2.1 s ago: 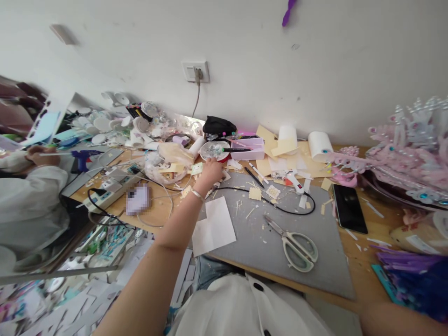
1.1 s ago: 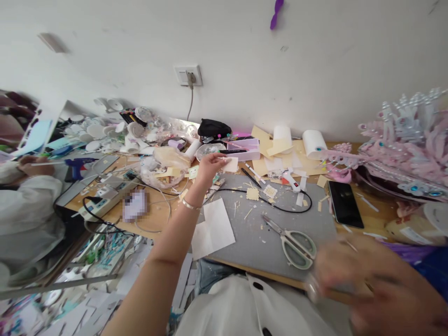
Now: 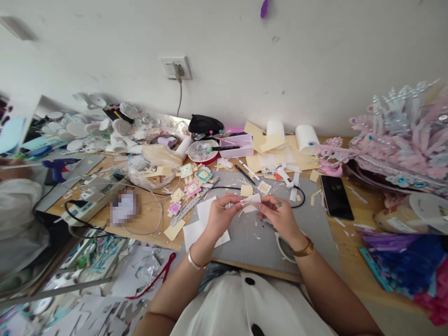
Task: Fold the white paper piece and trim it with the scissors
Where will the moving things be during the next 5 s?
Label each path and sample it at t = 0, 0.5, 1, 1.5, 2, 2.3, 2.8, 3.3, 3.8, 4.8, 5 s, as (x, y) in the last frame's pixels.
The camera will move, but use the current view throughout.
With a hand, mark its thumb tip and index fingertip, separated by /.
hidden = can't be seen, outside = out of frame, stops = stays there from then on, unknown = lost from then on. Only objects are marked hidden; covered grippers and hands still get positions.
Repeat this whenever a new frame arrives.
cream patterned square with white back: (250, 202) (250, 206) (250, 207) (246, 214) (245, 210) (236, 205) (235, 204) (237, 201) (237, 191) (247, 193) (246, 195)
pale yellow scalloped square: (246, 190) (246, 190) (246, 190) (246, 190) (246, 190) (246, 190) (246, 190) (258, 186) (272, 181) (252, 196) (251, 198)
left hand: (246, 202)/(244, 204) (246, 200)/(245, 208) (246, 203)/(246, 210) (243, 208)/(237, 219) (241, 205)/(237, 217) (233, 204)/(232, 205) (229, 209)/(229, 199) (231, 208)/(235, 204) (233, 198)/(231, 195) (247, 200)/(245, 193) (245, 201)/(245, 194)
right hand: (256, 204)/(256, 206) (255, 205)/(259, 215) (255, 210)/(259, 222) (246, 217)/(250, 223) (247, 211)/(254, 221) (264, 194)/(261, 195) (253, 200)/(252, 191) (256, 191)/(250, 192) (273, 184)/(272, 185) (266, 196)/(250, 197) (266, 195)/(250, 198)

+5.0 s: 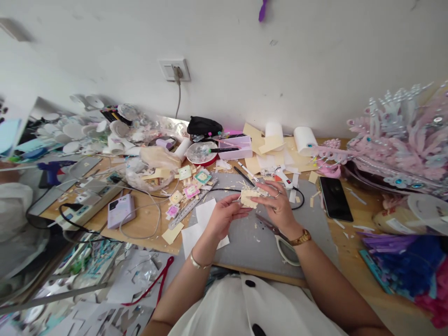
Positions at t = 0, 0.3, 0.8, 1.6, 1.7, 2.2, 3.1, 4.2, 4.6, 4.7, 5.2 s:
white paper sheet: (202, 226) (202, 226) (202, 226) (202, 226) (210, 230) (237, 238) (253, 241) (247, 239) (264, 212) (262, 214) (257, 204)
cream patterned square with white back: (246, 197) (244, 198) (233, 194) stops
pale yellow scalloped square: (251, 200) (250, 201) (259, 193) (251, 201) (251, 201) (251, 201) (252, 201) (260, 204) (265, 206) (260, 210) (251, 217)
left hand: (244, 204)/(245, 196) (242, 205)/(244, 197) (227, 198)/(229, 190) (209, 209)/(207, 207) (212, 210)/(210, 208) (243, 216)/(240, 213) (246, 202)/(246, 195) (251, 216)/(251, 213) (238, 203)/(236, 209) (237, 209)/(247, 224) (250, 211)/(253, 209)
right hand: (266, 197)/(249, 200) (265, 198)/(249, 201) (268, 198)/(256, 190) (263, 207)/(248, 196) (263, 208)/(248, 196) (249, 212)/(248, 205) (262, 217)/(271, 223) (256, 210)/(260, 209) (276, 209)/(270, 209) (278, 215)/(268, 215) (267, 220)/(263, 214)

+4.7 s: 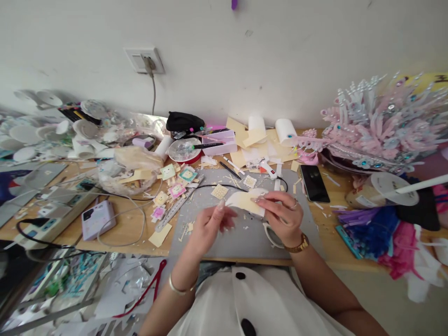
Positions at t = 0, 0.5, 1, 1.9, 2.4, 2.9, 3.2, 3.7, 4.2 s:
white paper sheet: (243, 202) (240, 195) (256, 207) (251, 210) (251, 210) (251, 210) (255, 210) stops
cream patterned square with white back: (219, 191) (219, 191) (219, 191) (219, 191) (219, 191) (219, 191) (219, 191) (230, 196) (232, 200)
pale yellow scalloped square: (246, 201) (239, 208) (255, 209) (249, 216) (248, 218) (248, 218) (250, 214) stops
left hand: (224, 202)/(236, 215) (237, 202)/(241, 200) (250, 210)/(255, 212) (246, 210)/(251, 211) (248, 212)/(253, 211) (247, 211)/(252, 210) (220, 195)/(213, 188) (219, 193)/(219, 195) (225, 206)/(223, 210)
right hand: (264, 203)/(254, 204) (254, 209)/(251, 204) (251, 212)/(250, 212) (250, 214)/(249, 221) (251, 213)/(251, 224) (251, 213)/(251, 223) (255, 212)/(255, 221) stops

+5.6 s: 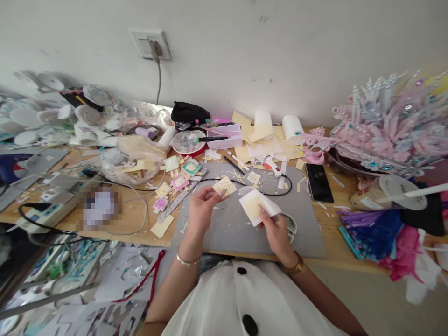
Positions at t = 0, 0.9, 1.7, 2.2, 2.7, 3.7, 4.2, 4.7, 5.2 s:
white paper sheet: (259, 205) (257, 203) (253, 204) (248, 207) (249, 210) (248, 206) (249, 205) (248, 202) (248, 200)
cream patterned square with white back: (225, 187) (214, 190) stops
pale yellow scalloped square: (254, 208) (251, 207) hidden hidden hidden (250, 213) (245, 211) stops
left hand: (224, 192)/(218, 187) (245, 206)/(247, 208) (247, 211)/(236, 192) (244, 208)/(246, 208) (246, 210)/(247, 212) (243, 210)/(251, 210) (243, 206)/(248, 208) (248, 210)/(249, 211) (247, 208)/(250, 211)
right hand: (259, 208)/(257, 215) (256, 208)/(256, 219) (260, 202)/(256, 202) (256, 204)/(254, 203) (258, 203)/(255, 205) (259, 211)/(250, 212) (252, 214)/(250, 221) (247, 212)/(249, 222) (246, 211)/(249, 222)

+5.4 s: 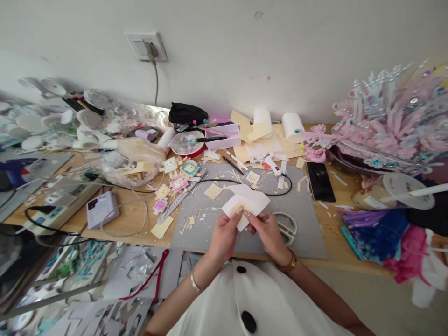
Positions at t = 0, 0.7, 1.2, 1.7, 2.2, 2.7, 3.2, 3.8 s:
white paper sheet: (246, 202) (240, 198) (235, 196) (232, 196) (232, 199) stops
white-handled scissors: (283, 226) (283, 226) (273, 226) (279, 239) (265, 238) (263, 233) stops
pale yellow scalloped square: (240, 214) (234, 208) (225, 205) (225, 206) (227, 209) stops
left hand: (244, 210)/(248, 211) (235, 203)/(237, 199) (230, 197)/(231, 193) (229, 200)/(231, 196) (230, 203)/(231, 198) (231, 206)/(233, 203) (229, 206)/(232, 202) (227, 207)/(231, 203)
right hand: (244, 212)/(247, 224) (258, 219)/(259, 220) (291, 236)/(273, 215) (283, 261)/(268, 235) (270, 243)/(258, 236) (266, 238)/(255, 231) (261, 236)/(255, 233) (257, 236)/(252, 232)

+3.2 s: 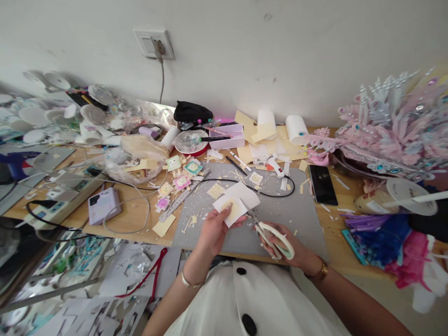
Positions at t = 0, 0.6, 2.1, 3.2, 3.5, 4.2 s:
white-handled scissors: (267, 233) (265, 233) (265, 233) (259, 230) (258, 230) (283, 227)
right hand: (266, 237)/(258, 234) (261, 238)/(255, 233) (262, 234)/(256, 232) (255, 231)/(254, 229) (257, 229)/(254, 230) (280, 232)/(279, 224)

